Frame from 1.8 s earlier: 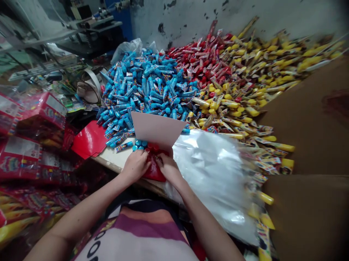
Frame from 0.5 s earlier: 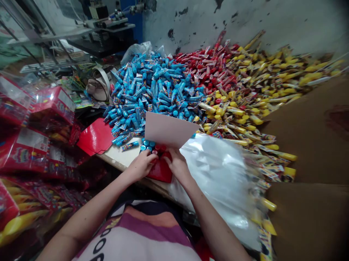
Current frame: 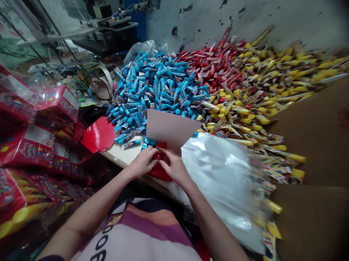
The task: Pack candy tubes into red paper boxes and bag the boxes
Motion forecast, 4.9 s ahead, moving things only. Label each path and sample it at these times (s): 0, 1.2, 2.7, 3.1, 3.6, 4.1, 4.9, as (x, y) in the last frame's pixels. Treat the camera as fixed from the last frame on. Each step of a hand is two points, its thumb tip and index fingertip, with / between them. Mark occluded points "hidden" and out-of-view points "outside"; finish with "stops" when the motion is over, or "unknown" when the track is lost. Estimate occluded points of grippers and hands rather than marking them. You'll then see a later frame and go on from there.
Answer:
red candy tube: hidden hidden hidden (186, 155) (154, 158) (156, 164) (151, 165)
red candy tube: hidden hidden hidden (200, 164) (175, 166) (158, 157) (154, 157)
left hand: (157, 160)/(161, 156) (150, 161)/(154, 155) (143, 151)/(144, 146) (177, 167)/(179, 159) (150, 163)/(150, 156) (157, 166)/(152, 164) (154, 169)/(153, 166)
right hand: (163, 159)/(159, 147) (157, 162)/(152, 152) (233, 129)/(238, 131) (190, 168)/(189, 168) (177, 170)/(175, 166) (164, 161)/(159, 162) (161, 163)/(158, 157)

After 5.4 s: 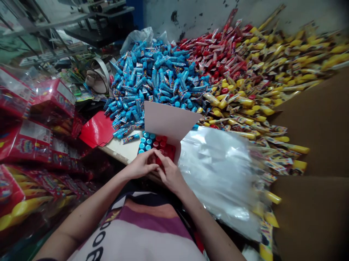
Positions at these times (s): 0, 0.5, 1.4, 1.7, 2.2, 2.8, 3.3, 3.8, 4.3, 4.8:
red candy tube: hidden hidden hidden hidden hidden (234, 119) (166, 148) (151, 147) (146, 148) (143, 150)
red candy tube: hidden hidden hidden hidden hidden (248, 137) (182, 166) (179, 166) (159, 165) (150, 162)
left hand: (157, 163)/(161, 154) (146, 158)/(148, 148) (144, 158)/(149, 152) (141, 156)/(143, 149) (139, 151)/(140, 145) (158, 153)/(159, 146) (159, 149)/(159, 146) (143, 148)/(144, 146) (136, 150)/(138, 147) (134, 152)/(136, 146)
right hand: (158, 166)/(155, 151) (155, 160)/(156, 149) (205, 136)/(204, 129) (210, 122)/(214, 121) (246, 113)/(242, 115) (252, 112)/(247, 117) (191, 154)/(188, 148) (187, 161)/(190, 156) (156, 165)/(157, 160) (149, 167)/(148, 159)

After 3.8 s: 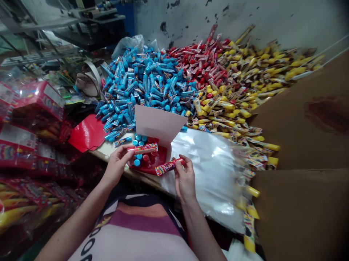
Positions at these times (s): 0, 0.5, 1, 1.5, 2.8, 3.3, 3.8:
red candy tube: (143, 149) (137, 150) (135, 152) (165, 167) hidden hidden hidden
red candy tube: (170, 166) (151, 167) (142, 164) hidden hidden hidden hidden
left hand: (134, 150)/(135, 148) (128, 152)/(130, 149) (126, 154)/(128, 149) (153, 173)/(152, 159) unknown
right hand: (177, 161)/(180, 156) (148, 166)/(149, 162) (142, 168)/(140, 161) (160, 168)/(169, 158) (216, 101)/(214, 98) (213, 96)/(210, 97) (230, 117)/(233, 112)

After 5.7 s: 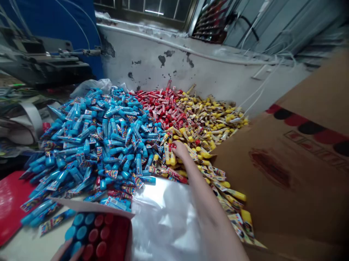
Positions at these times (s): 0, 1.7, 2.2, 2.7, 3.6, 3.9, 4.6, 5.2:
red paper box with open lid: (99, 236) (99, 236) (99, 236) (99, 236) (99, 236) (99, 236) (92, 243) (87, 251)
red candy tube: hidden hidden hidden (183, 156) outside outside outside outside
right hand: (172, 148)/(172, 146) (168, 144)/(171, 144) (167, 144)/(170, 143) (188, 150)/(186, 149) outside outside (117, 250)/(125, 227) (188, 168)/(190, 162)

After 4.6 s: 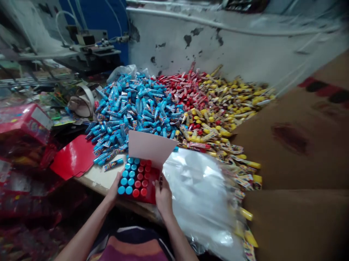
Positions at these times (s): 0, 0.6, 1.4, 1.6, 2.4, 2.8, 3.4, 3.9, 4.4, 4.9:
yellow candy tube: hidden hidden (209, 145) (197, 171) (199, 181) (199, 184) (160, 166) (156, 169) stops
yellow candy tube: hidden hidden (209, 129) (197, 156) (181, 190) (170, 198) (130, 171) (126, 171) (130, 171) (132, 172)
yellow candy tube: hidden hidden hidden (194, 147) (176, 161) stops
right hand: (158, 180)/(160, 171) (211, 138)/(213, 135) (208, 136)/(206, 130) (196, 156)/(196, 148) (200, 189)/(199, 179) (202, 183)/(192, 179) (156, 171)/(164, 161) (155, 172)/(157, 167) (155, 169)/(152, 164) (153, 170)/(150, 167)

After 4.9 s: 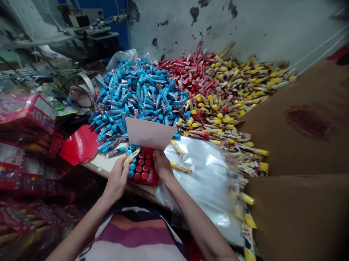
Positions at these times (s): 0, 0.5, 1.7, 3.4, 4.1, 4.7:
yellow candy tube: (131, 157) (148, 161) (160, 155) (159, 157) (159, 157) hidden
yellow candy tube: (178, 149) (178, 149) (178, 149) (204, 165) (168, 163) (163, 160)
yellow candy tube: (181, 167) (181, 167) (181, 167) (173, 171) (155, 160) (155, 157)
left hand: (128, 163)/(131, 158) (145, 169)/(146, 160) (152, 168)/(154, 153) (166, 176)/(168, 172) (153, 159)/(156, 160) (155, 158)/(157, 158)
right hand: (155, 157)/(152, 154) (161, 167)/(154, 159) (158, 157)/(162, 150) (200, 167)/(198, 163) (165, 165)/(172, 158) (163, 164)/(164, 158)

